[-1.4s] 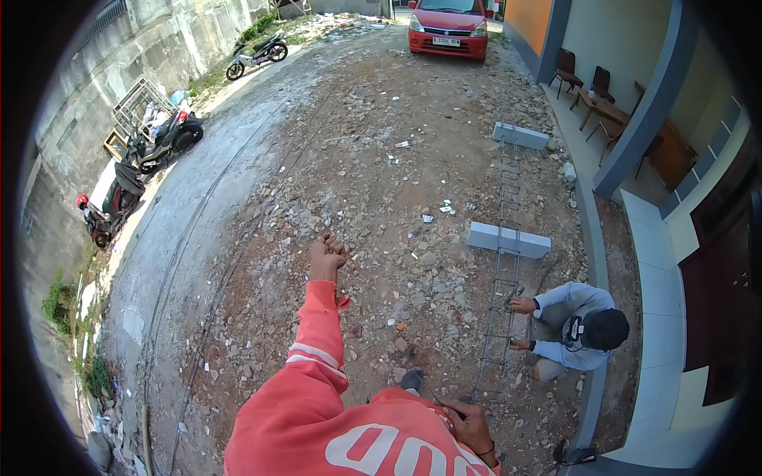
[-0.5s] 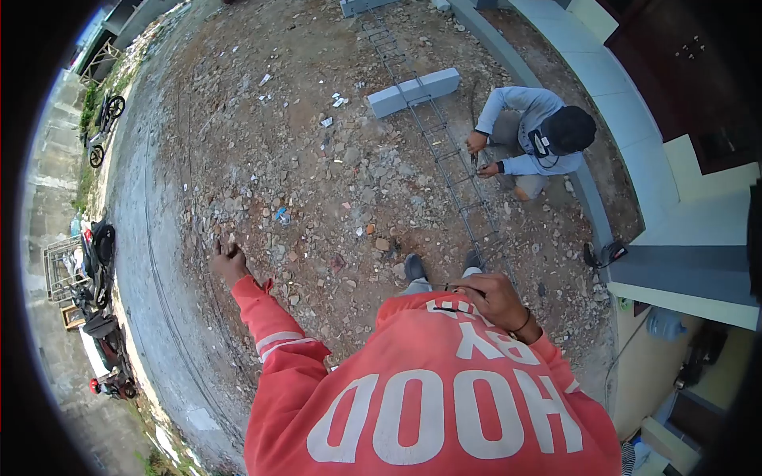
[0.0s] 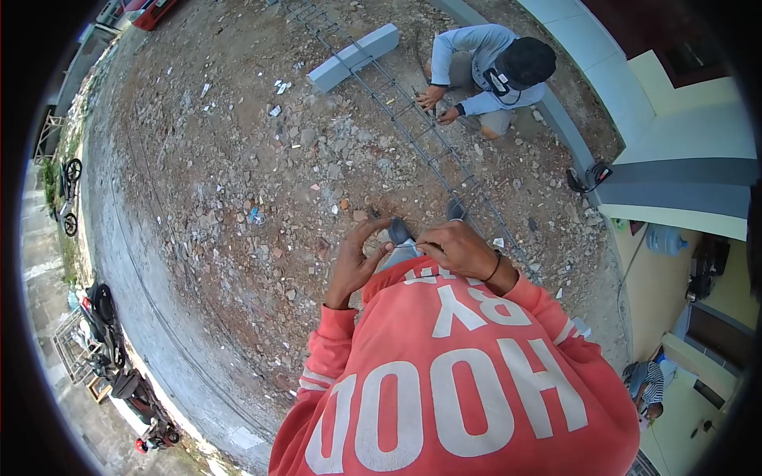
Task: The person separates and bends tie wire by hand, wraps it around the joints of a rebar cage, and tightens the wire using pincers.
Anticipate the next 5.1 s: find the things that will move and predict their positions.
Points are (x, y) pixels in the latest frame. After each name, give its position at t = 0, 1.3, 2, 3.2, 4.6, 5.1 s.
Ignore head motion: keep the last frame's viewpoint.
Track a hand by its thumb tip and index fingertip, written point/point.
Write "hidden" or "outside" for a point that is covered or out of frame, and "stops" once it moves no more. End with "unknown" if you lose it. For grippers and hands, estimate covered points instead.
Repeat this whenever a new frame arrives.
steel pincers: (458, 187) (458, 187) (471, 186) (442, 164) (471, 201) (471, 201)
thin tie wire: (411, 244) (434, 234) (452, 293) (443, 265) (441, 209) (485, 196)
left hand: (391, 241)/(389, 223) (436, 232)/(437, 238) (460, 271)/(463, 276) (446, 262)/(450, 263) (360, 196)/(342, 188) (383, 213)/(383, 217)
right hand: (422, 248)/(424, 246) (502, 217)/(501, 221) (462, 194)/(478, 197) (450, 170)/(449, 158) (444, 207)/(444, 211) (487, 192)/(490, 196)

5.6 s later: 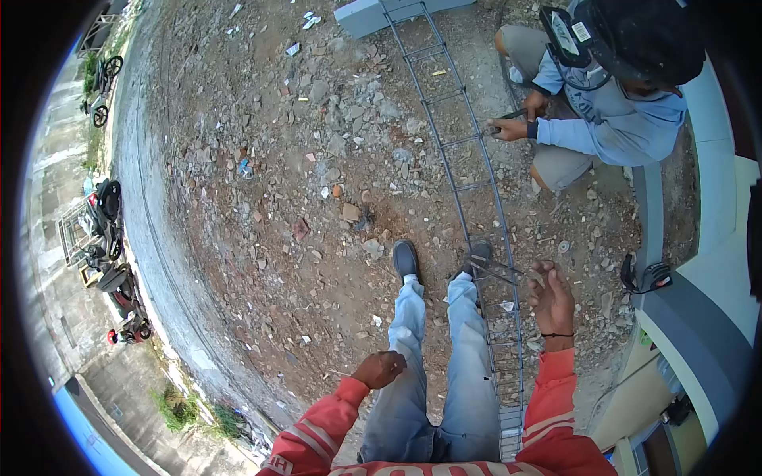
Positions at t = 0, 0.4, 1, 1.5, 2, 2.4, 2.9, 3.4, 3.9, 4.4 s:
thin tie wire: (488, 323) (473, 351) (459, 351) (306, 271) (341, 282) (336, 264) (285, 89) (269, 16) outside (393, 63)
left hand: (402, 368)/(402, 366) (465, 356)/(464, 359) (445, 375)/(440, 369) (280, 261)/(289, 261) (318, 286)/(323, 284) (330, 272)/(332, 270) (265, 73)/(270, 76) (254, 10)/(257, 12) outside (407, 44)/(410, 44)
right hand: (556, 272)/(548, 269) (552, 288)/(542, 306) (483, 331)/(487, 326) (311, 289)/(314, 299) (455, 252)/(450, 280) (313, 287)/(332, 288) (297, 109)/(322, 106) (278, 18)/(278, 25) outside/(326, 1) (385, 75)/(385, 76)

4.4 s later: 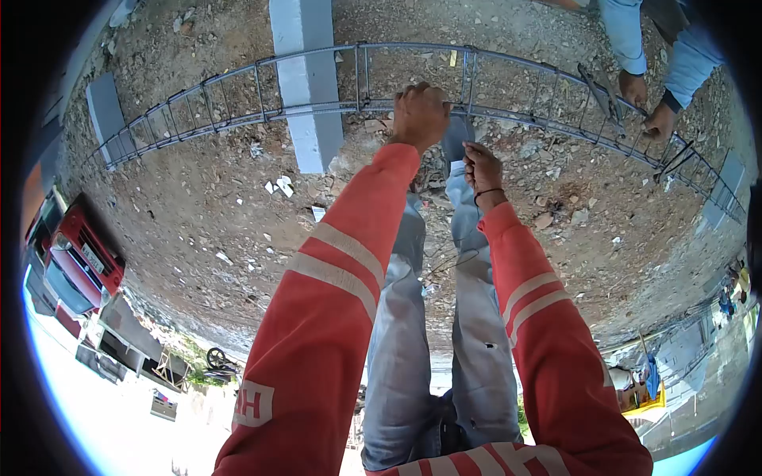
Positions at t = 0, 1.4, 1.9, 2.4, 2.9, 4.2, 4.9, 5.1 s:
thin tie wire: (460, 133) (463, 134) (464, 115) (477, 121) (486, 109) (482, 107) (486, 102) (488, 107)
left hand: (444, 103)/(443, 98) (474, 111)/(467, 105) (471, 114)/(471, 107) (480, 126)/(474, 112) (480, 121)/(479, 101) (476, 115)/(482, 104) (474, 109)/(484, 100) (476, 107)/(483, 103)
right hand: (466, 147)/(462, 145) (463, 149)/(457, 149) (489, 220)/(495, 221) (536, 81)/(530, 78) (496, 100)/(498, 106) stops

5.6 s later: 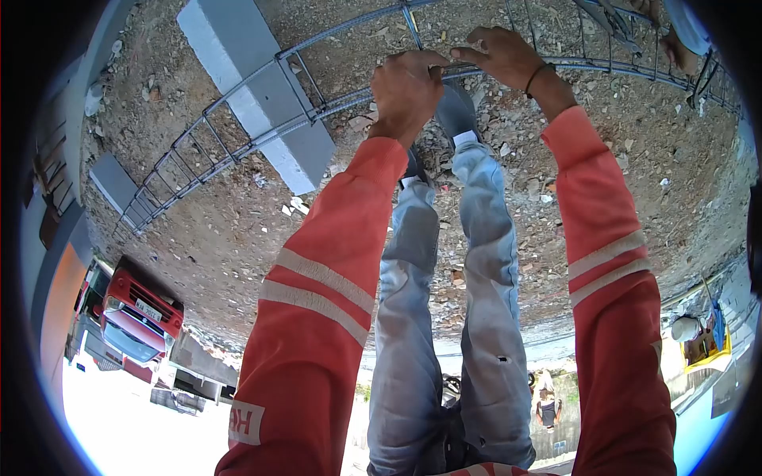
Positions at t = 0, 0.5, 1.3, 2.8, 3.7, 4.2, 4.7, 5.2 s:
steel pincers: (702, 77) (702, 77) (702, 77) hidden (710, 107) (719, 230) (483, 125) (455, 123)
thin tie wire: (450, 63) (451, 69) (432, 86) (423, 115) (425, 94) (429, 99) (424, 115) (424, 108)
left hand: (436, 69)/(442, 64) (441, 70)/(444, 68) (424, 82)/(412, 52) (430, 105)/(416, 102) (436, 96)/(430, 107) (424, 102)/(439, 105) (418, 116)/(422, 142) (411, 106)/(421, 120)
right hand: (455, 51)/(472, 39) (465, 46)/(480, 39) (449, 92)/(447, 84) (427, 123)/(421, 149) (691, 93)/(687, 91) (727, 209)/(718, 192) (482, 141)/(480, 121) (454, 130)/(459, 124)

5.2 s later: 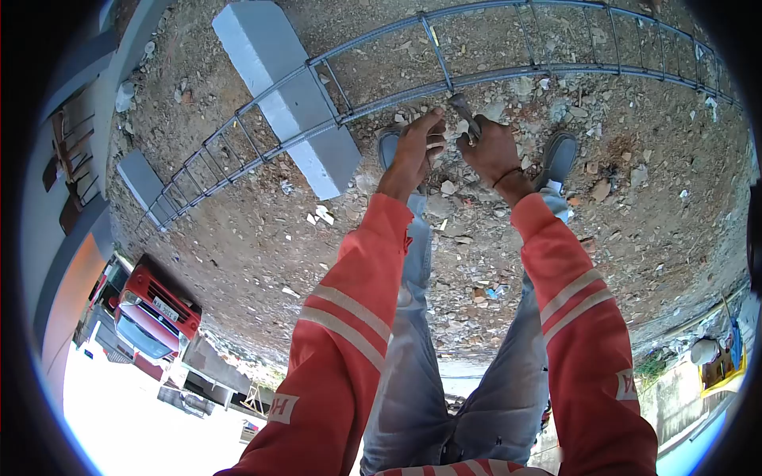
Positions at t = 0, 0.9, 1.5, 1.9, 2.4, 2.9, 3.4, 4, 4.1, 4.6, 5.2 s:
steel pincers: (470, 121) (504, 150) (503, 130) (497, 125) (482, 132) (501, 140) (499, 135) (489, 127) (483, 126) (496, 134) (505, 122)
thin tie wire: (444, 114) (451, 103) (453, 138) (453, 162) (453, 191) (493, 138) (518, 154) (508, 123) (498, 108) (494, 109) (488, 111)
left hand: (432, 112)/(441, 126) (479, 106)/(455, 116) (476, 113)/(462, 125) (479, 113)/(475, 131) (483, 122)/(484, 125) (480, 105)/(487, 105) (484, 100)/(489, 102) (464, 95)/(472, 95) (466, 93)/(472, 93) (480, 106)/(491, 112) (481, 100)/(487, 100)
right hand: (473, 136)/(478, 130) (474, 191)/(468, 195) (483, 184)/(498, 155) (484, 167)/(486, 152) (451, 163)/(447, 162) (476, 195)/(487, 178) (481, 180)/(491, 167) (485, 161)/(488, 143) (478, 152)/(478, 136) (467, 184)/(467, 191) (505, 171)/(506, 147)

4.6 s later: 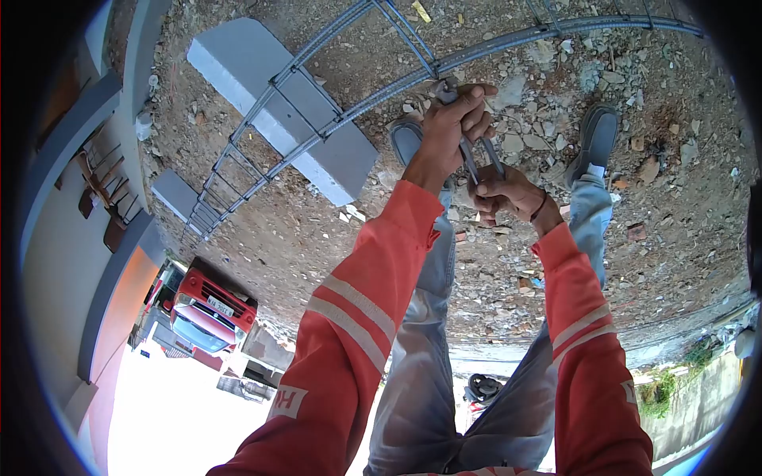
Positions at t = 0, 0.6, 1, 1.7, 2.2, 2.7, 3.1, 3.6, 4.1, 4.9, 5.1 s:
steel pincers: (469, 140) (486, 127) (471, 122) (468, 132) (478, 129) (495, 166) (525, 181) (546, 183) (566, 128) hidden hidden
thin tie wire: (502, 87) (494, 91) (489, 94) (479, 147) (491, 163) (504, 181) (515, 197) (559, 177) (574, 141) (562, 160) (548, 87)
left hand: (476, 88)/(494, 94) (474, 81)/(485, 79) (457, 69)/(467, 93) (483, 96)/(491, 114) (463, 86)/(474, 108) (531, 148)/(444, 83) (540, 246)/(533, 149) (550, 157)/(558, 157) (553, 132)/(563, 135) (561, 89)/(541, 78) (534, 19)/(510, 8)
right hand: (475, 188)/(478, 194) (526, 164)/(523, 135) (473, 140)/(489, 141) (461, 172)/(481, 180) (496, 169)/(516, 173) (499, 206)/(500, 208) (520, 217)/(514, 230) (530, 227)/(531, 236) (572, 148)/(576, 141) (575, 114)/(567, 118) (561, 60)/(550, 61)

